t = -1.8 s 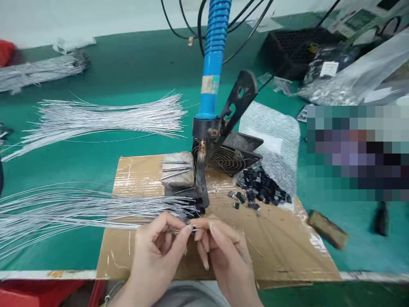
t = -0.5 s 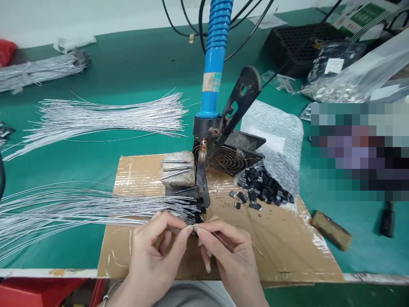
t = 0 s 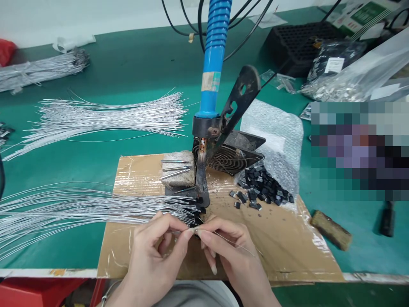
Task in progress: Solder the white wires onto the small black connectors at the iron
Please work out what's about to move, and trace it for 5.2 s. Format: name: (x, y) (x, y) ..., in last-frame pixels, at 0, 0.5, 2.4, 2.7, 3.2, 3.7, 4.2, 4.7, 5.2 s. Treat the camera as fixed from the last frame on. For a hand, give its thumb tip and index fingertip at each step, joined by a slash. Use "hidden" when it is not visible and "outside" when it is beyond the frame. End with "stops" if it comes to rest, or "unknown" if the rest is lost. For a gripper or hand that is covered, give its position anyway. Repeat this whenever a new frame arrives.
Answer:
white wire pair: (176, 231) (176, 230) (144, 249) (162, 228) (168, 224) (173, 228) (178, 228) (179, 225) (175, 222)
thin silver solder wire: (231, 245) (231, 244) hidden hidden (273, 247) (250, 249) (243, 251) (240, 254) (236, 258)
small black connector: (237, 206) (237, 206) (237, 206) (239, 204) (237, 212) (210, 223) (199, 227) (197, 225) (193, 220)
left hand: (186, 229)/(186, 244) (184, 227)/(187, 239) (155, 252)/(156, 260) (172, 230)/(172, 236) (180, 223)/(179, 229) (184, 226)/(186, 233) (192, 226)/(194, 236) (192, 223)/(193, 232) (189, 220)/(190, 228)
right hand: (203, 230)/(198, 238) (203, 230)/(196, 234) (257, 215)/(255, 208) (235, 204)/(234, 202) (239, 213)/(240, 212) (212, 221)/(208, 223) (204, 223)/(200, 221) (230, 223)/(209, 207) (222, 231)/(222, 251)

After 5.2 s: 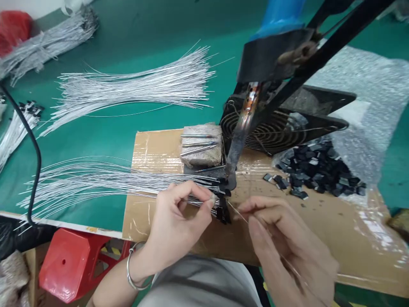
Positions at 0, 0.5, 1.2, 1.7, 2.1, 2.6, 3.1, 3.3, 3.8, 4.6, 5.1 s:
white wire pair: (194, 202) (196, 196) (200, 186) (200, 178) stops
thin silver solder wire: (273, 251) (274, 246) (278, 233) (280, 225) (281, 223) (282, 224) (283, 226) (282, 226) (283, 227) (283, 230) (283, 232)
small black connector: (216, 201) (219, 194) (223, 185) (223, 176) (223, 174) (224, 175) (224, 175) (223, 175) (223, 176) stops
left hand: (211, 201)/(212, 210) (212, 194)/(214, 202) (214, 185)/(215, 191) (213, 177)/(219, 183) (215, 175)/(219, 181) (216, 176)/(221, 183) (215, 176)/(220, 183) stops
right hand: (255, 218)/(253, 240) (244, 214)/(246, 230) (244, 200)/(251, 216) (244, 192)/(252, 210) (248, 190)/(256, 210) (249, 192)/(257, 211) (249, 190)/(257, 212) (248, 192)/(256, 211) (249, 191)/(258, 212) (243, 194)/(253, 212) (243, 195)/(251, 210)

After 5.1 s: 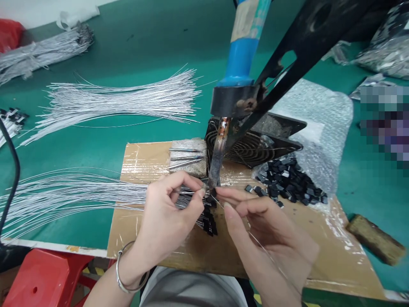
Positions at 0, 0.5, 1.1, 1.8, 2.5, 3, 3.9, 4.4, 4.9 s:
thin silver solder wire: (259, 244) (258, 244) (257, 243) (257, 246) (255, 247) (254, 248) (252, 246) (251, 245) (250, 242)

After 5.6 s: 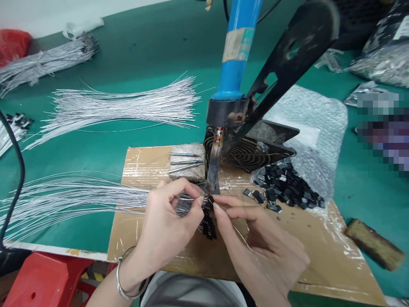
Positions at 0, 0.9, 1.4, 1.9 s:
left hand: (197, 198)/(200, 207) (198, 193)/(200, 200) stops

